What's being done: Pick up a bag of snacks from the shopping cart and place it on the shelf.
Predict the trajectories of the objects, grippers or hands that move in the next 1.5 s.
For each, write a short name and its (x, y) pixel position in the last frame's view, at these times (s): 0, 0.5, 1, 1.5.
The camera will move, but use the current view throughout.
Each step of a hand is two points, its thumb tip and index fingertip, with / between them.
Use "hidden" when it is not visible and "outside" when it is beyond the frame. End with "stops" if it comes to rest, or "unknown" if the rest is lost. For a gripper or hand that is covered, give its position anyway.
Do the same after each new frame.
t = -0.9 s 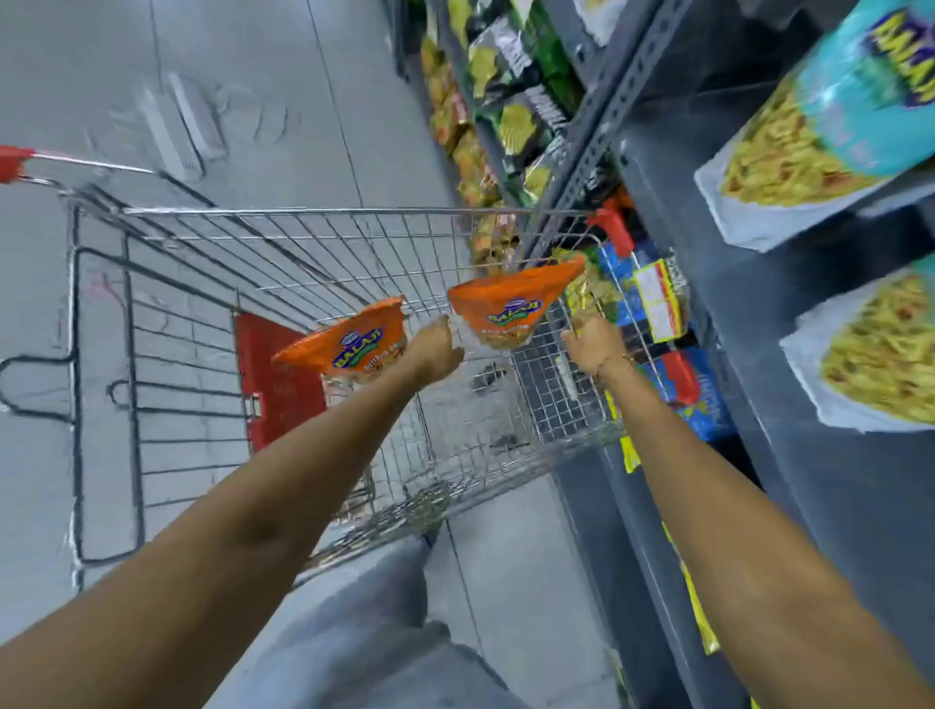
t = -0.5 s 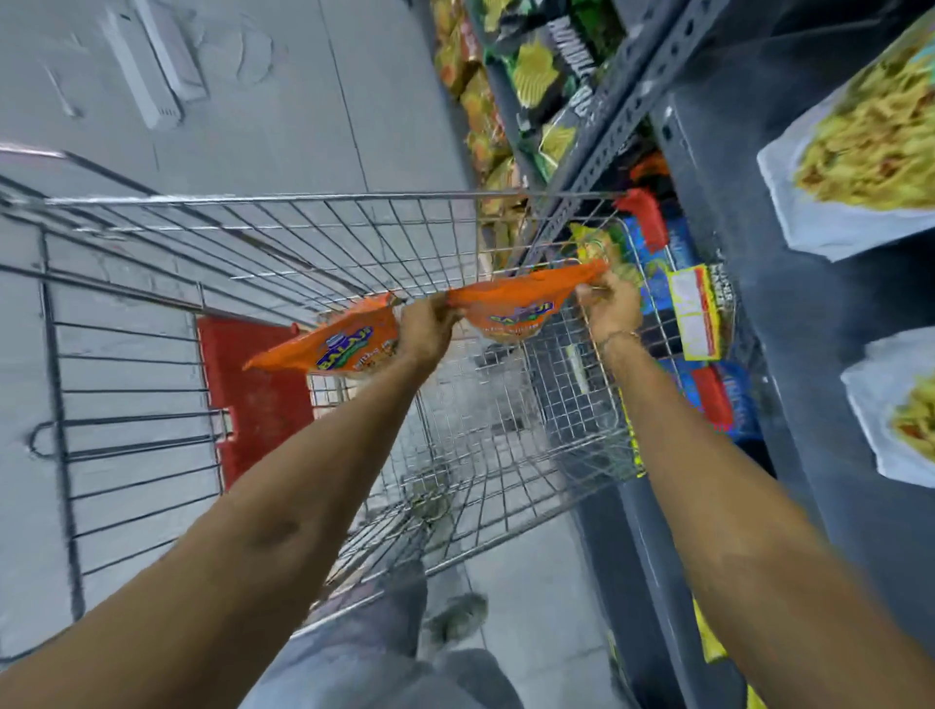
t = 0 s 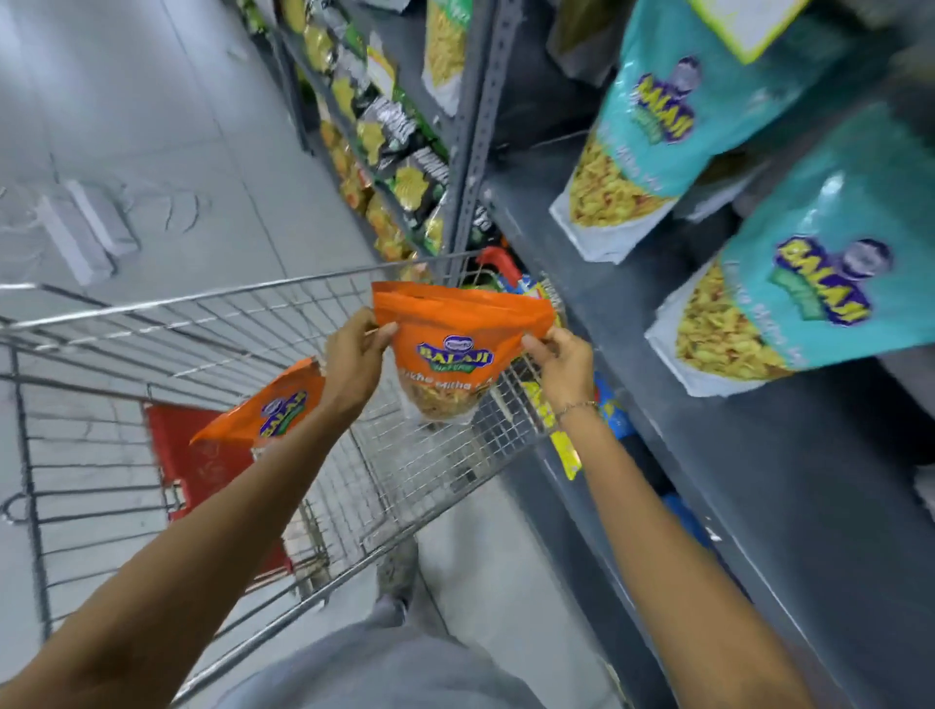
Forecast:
orange Balaji snack bag: (456, 351) (828, 453) outside outside
left hand: (395, 324)/(397, 329) (741, 337)/(724, 370) outside outside
right hand: (522, 339)/(524, 351) outside outside outside

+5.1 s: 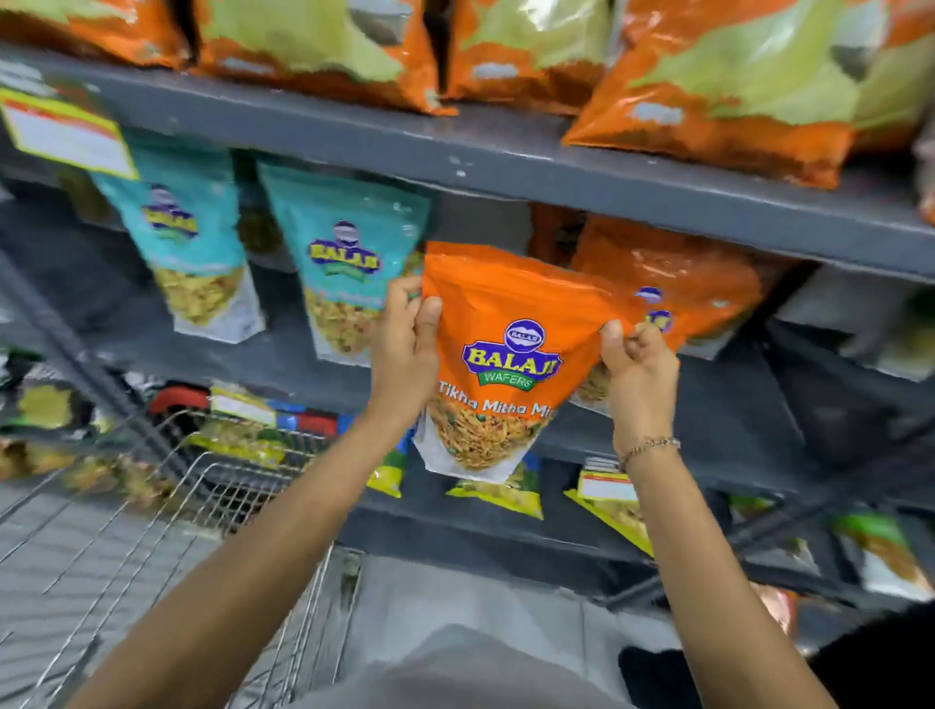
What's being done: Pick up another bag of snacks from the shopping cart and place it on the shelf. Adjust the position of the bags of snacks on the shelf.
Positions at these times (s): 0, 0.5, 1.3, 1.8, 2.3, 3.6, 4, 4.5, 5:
orange Balaji snack bag: (665, 300) (665, 300) (665, 300) (665, 300) (665, 300) (574, 303) stops
orange Balaji snack bag: (508, 361) (744, 388) (800, 352) (798, 351) (803, 349) (803, 349) (803, 349) (794, 349) (774, 342)
left hand: (434, 296)/(440, 296) (697, 314)/(693, 337) (778, 301)/(765, 304) (775, 322)/(763, 308) (570, 401)/(530, 348) (533, 380)/(507, 347) (629, 420)/(614, 422) (734, 420)/(705, 384) (717, 414)/(694, 385)
right hand: (611, 321)/(619, 353) (884, 356)/(871, 370) outside/(914, 319) (926, 325)/outside (642, 404)/(666, 368) (568, 384)/(581, 360) (734, 432)/(733, 437) (768, 431)/(779, 402) (754, 426)/(768, 400)

